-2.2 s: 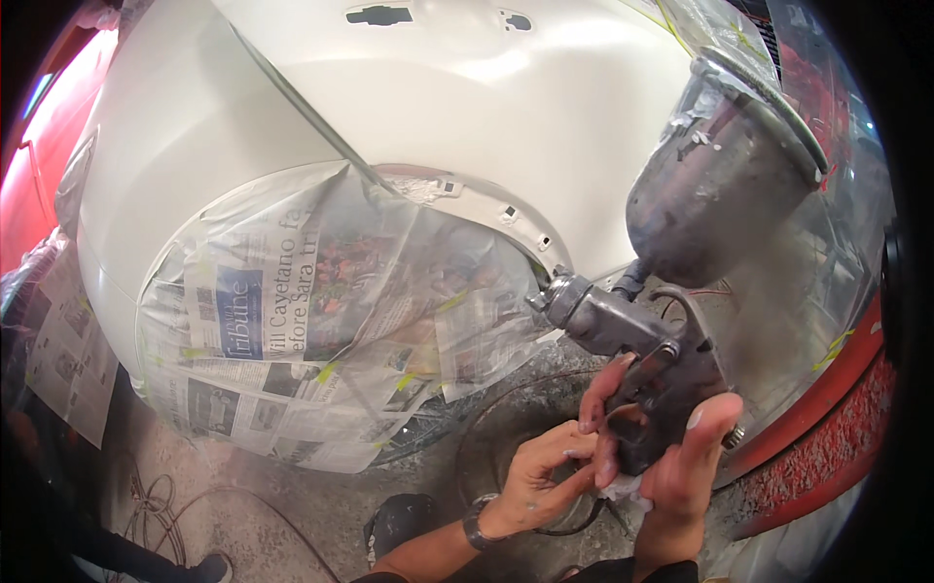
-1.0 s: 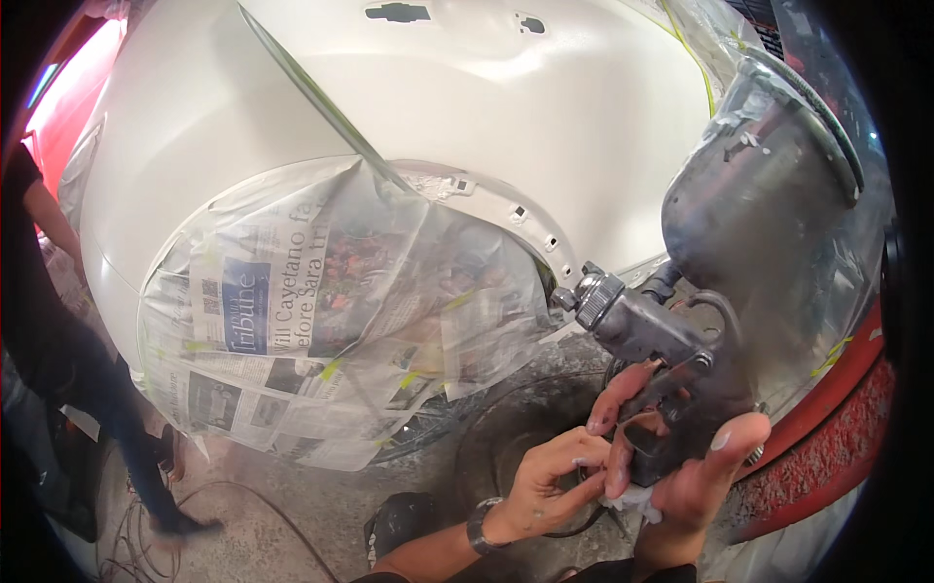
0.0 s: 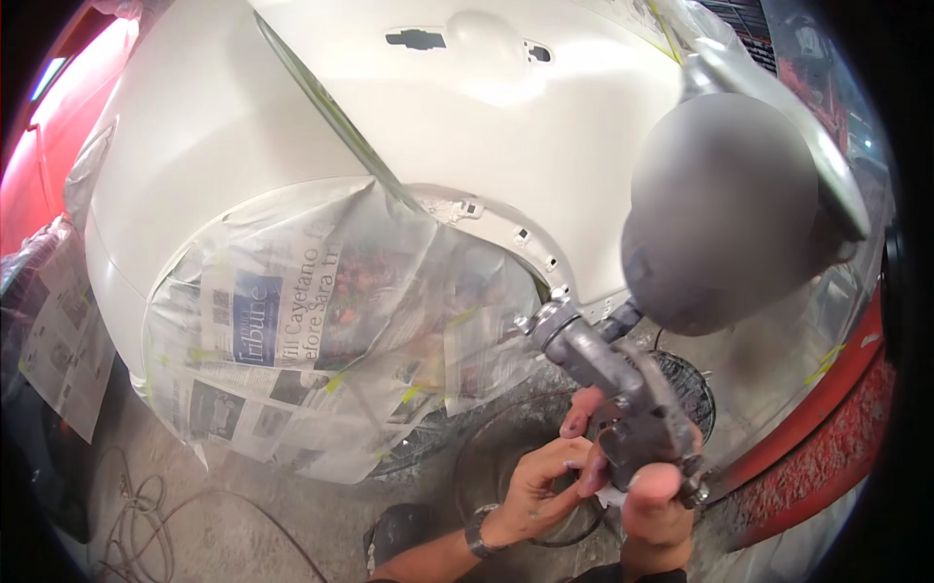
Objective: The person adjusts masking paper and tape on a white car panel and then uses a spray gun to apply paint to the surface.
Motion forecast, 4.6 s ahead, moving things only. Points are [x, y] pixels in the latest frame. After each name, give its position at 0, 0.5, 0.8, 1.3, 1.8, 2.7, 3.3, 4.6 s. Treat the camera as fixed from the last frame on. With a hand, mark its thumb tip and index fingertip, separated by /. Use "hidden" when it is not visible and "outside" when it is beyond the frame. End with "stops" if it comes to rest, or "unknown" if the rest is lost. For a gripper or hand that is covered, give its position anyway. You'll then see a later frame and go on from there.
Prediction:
metal spray gun with paint cup: [642, 338] [569, 330] [506, 309] [539, 321] [552, 328] [662, 308] [679, 300] [694, 303]
left hand: [597, 479]/[600, 470] [594, 470]/[599, 457] [589, 459]/[596, 449] [570, 459]/[584, 445] [576, 449]/[587, 434] [569, 441]/[582, 427] [562, 438]/[574, 426] [561, 436]/[573, 426]
right hand: [671, 491]/[581, 415] [543, 522]/[607, 360] [413, 503]/[535, 377] [471, 468]/[546, 394] [474, 526]/[567, 384] [678, 414]/[620, 374] [694, 360]/[644, 358] [722, 357]/[658, 353]

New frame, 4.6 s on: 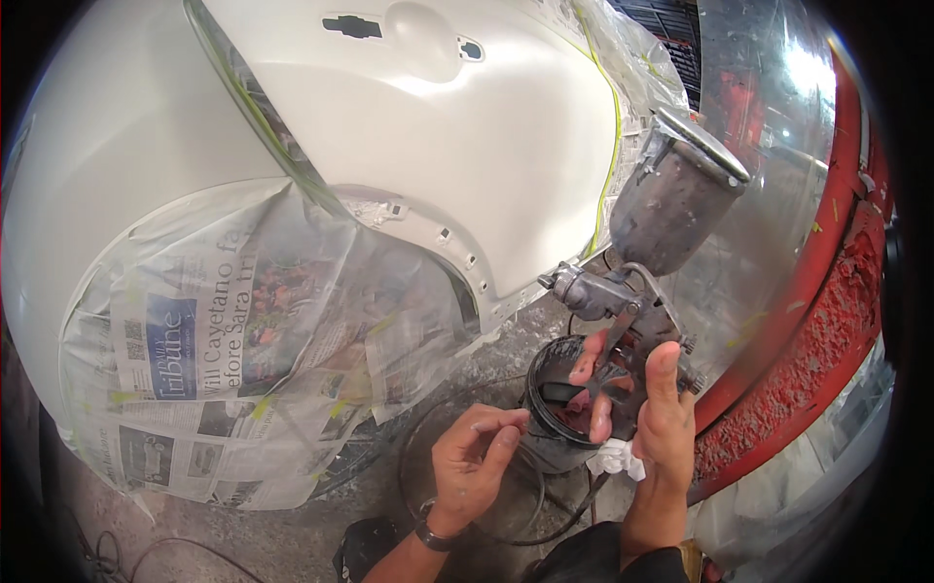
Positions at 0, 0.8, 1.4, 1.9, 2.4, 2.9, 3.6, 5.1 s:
metal spray gun with paint cup: [635, 291] [657, 300] [637, 288] [640, 281] [655, 294] [665, 305] [636, 301] [622, 335]
right hand: [671, 338]/[600, 341] [714, 384]/[604, 356] [706, 377]/[603, 323] [714, 371]/[601, 318] [711, 361]/[619, 344] [719, 418]/[608, 346] [703, 395]/[601, 350] [682, 445]/[574, 382]

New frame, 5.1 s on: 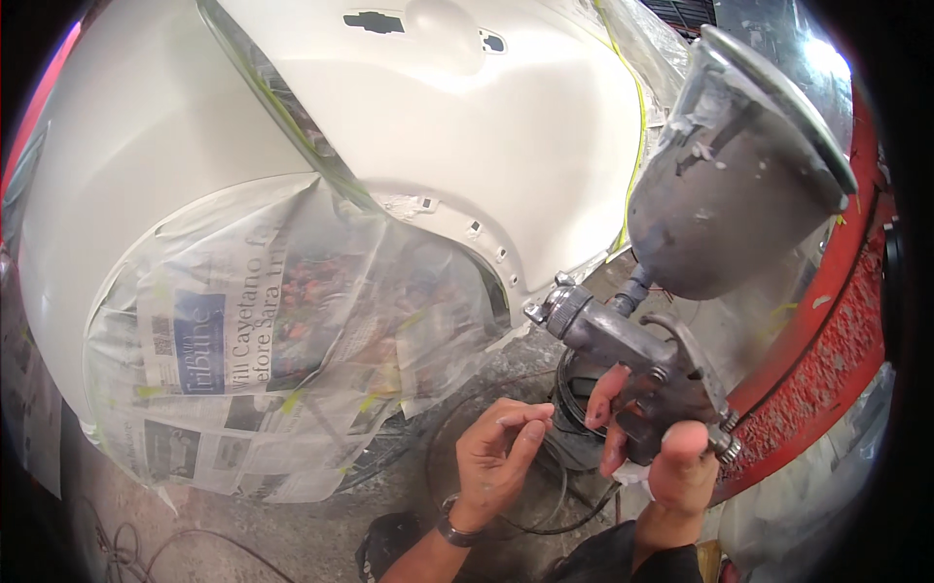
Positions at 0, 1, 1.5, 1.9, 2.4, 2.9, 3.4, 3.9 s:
metal spray gun with paint cup: [657, 328] [654, 320] [660, 334] [657, 333] [658, 312] [658, 301] [668, 311] [662, 311]
right hand: [715, 440]/[607, 377] [671, 413]/[617, 373] [681, 445]/[616, 373] [691, 435]/[611, 407] [676, 365]/[628, 359] [680, 347]/[631, 350] [715, 382]/[629, 376] [710, 391]/[627, 371]

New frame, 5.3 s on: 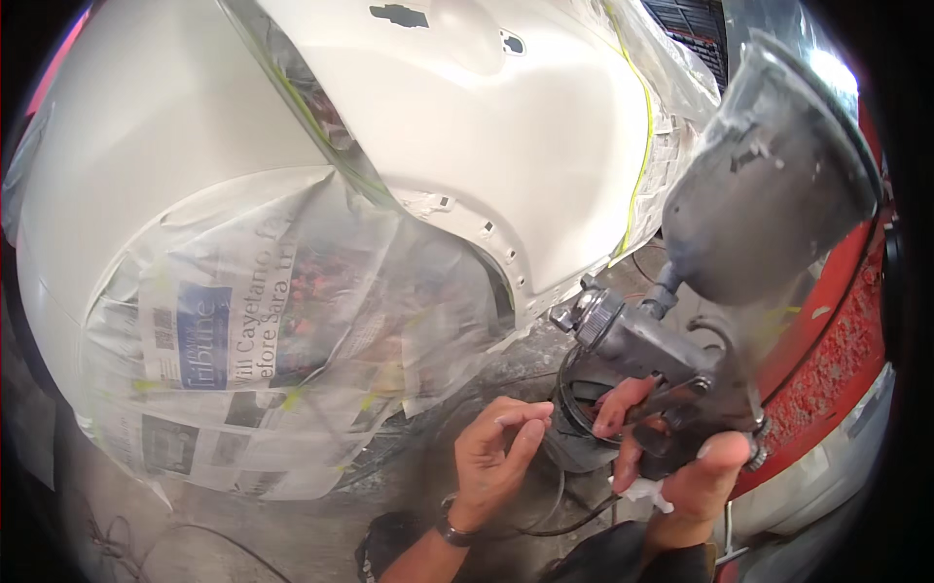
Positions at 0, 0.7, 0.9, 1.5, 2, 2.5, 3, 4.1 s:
metal spray gun with paint cup: [683, 328] [665, 253] [667, 255] [666, 272] [658, 300] [639, 307] [569, 336] [516, 325]
left hand: [535, 425]/[543, 409] [522, 427]/[529, 411] [523, 427]/[530, 411] [523, 428]/[531, 414] [527, 427]/[534, 410] [527, 422]/[534, 406] [512, 417]/[520, 402] [516, 423]/[525, 407]
right hand: [745, 450]/[622, 385] [734, 295]/[631, 320] [747, 298]/[642, 315] [713, 298]/[643, 316] [713, 337]/[615, 337] [673, 369]/[602, 355] [529, 503]/[540, 388] [440, 491]/[530, 385]

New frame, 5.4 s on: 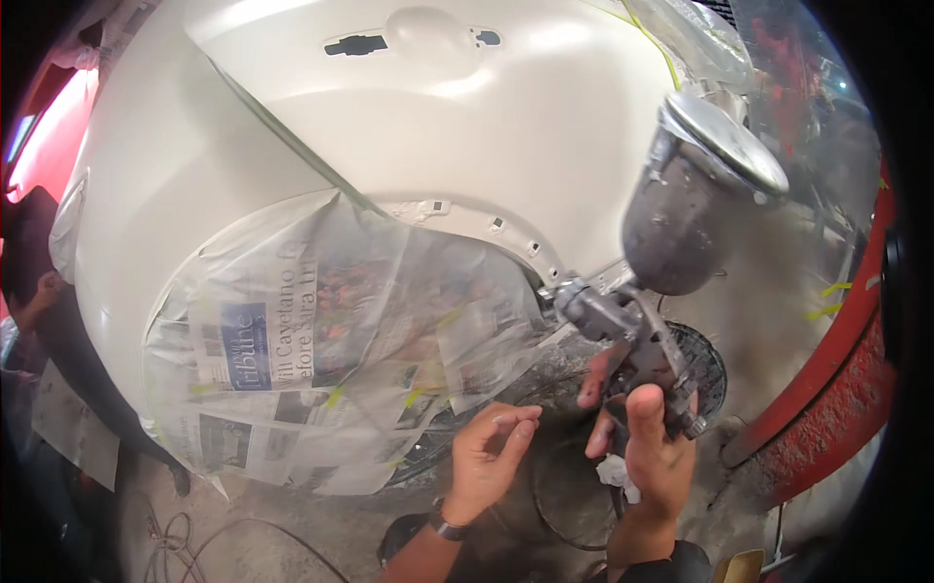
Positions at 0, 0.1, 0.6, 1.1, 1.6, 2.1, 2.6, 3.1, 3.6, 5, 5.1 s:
metal spray gun with paint cup: [639, 313] [653, 298] [636, 317] [643, 295] [654, 297] [636, 296] [642, 303] [656, 306] [657, 296] [618, 266] [614, 250]
left hand: [527, 425]/[532, 413] [509, 442]/[514, 431] [503, 515]/[500, 491] [500, 511]/[499, 485] [502, 510]/[501, 484] [506, 508]/[505, 479] [507, 511]/[507, 483] [508, 510]/[509, 481] [510, 508]/[511, 482] [529, 506]/[529, 479] [530, 505]/[531, 478]
right hand: [656, 392]/[602, 366] [657, 372]/[611, 354] [636, 430]/[559, 374] [634, 413]/[543, 379] [652, 356]/[599, 351] [638, 394]/[555, 376] [640, 383]/[570, 367] [636, 415]/[547, 391] [662, 357]/[600, 354] [710, 348]/[598, 306] [692, 323]/[600, 308]

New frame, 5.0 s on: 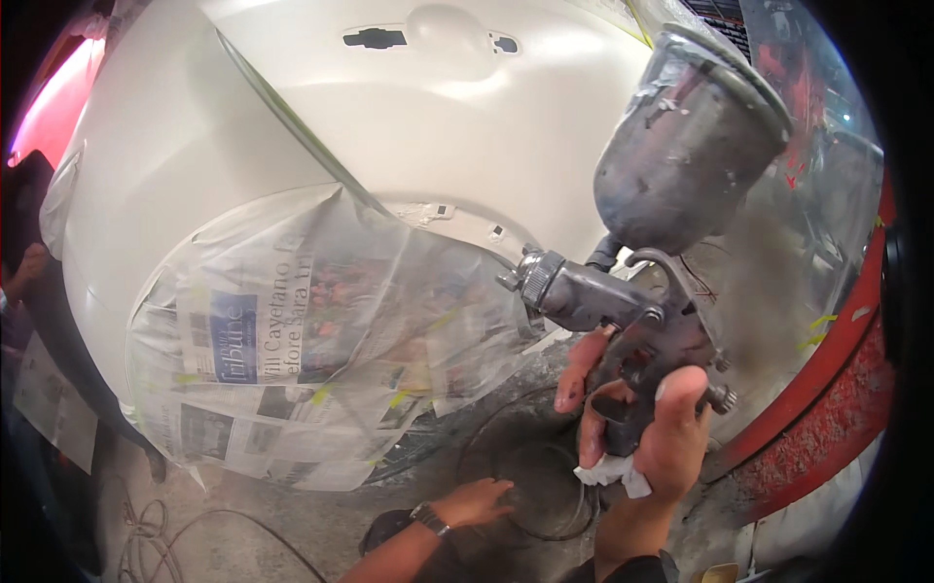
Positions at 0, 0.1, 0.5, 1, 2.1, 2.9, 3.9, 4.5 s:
metal spray gun with paint cup: [635, 291] [634, 275] [649, 299] [625, 296] [721, 549] [723, 540] stops
left hand: [511, 510]/[512, 485] [512, 510]/[513, 484] [516, 509]/[514, 484] [516, 508]/[513, 484] [500, 504]/[502, 481] [509, 511]/[503, 490] outside outside
right hand: [711, 372]/[603, 324] [695, 348]/[604, 325] [683, 375]/[608, 358] [646, 377]/[593, 352] [706, 537]/[695, 541] [704, 538]/[706, 545] outside outside

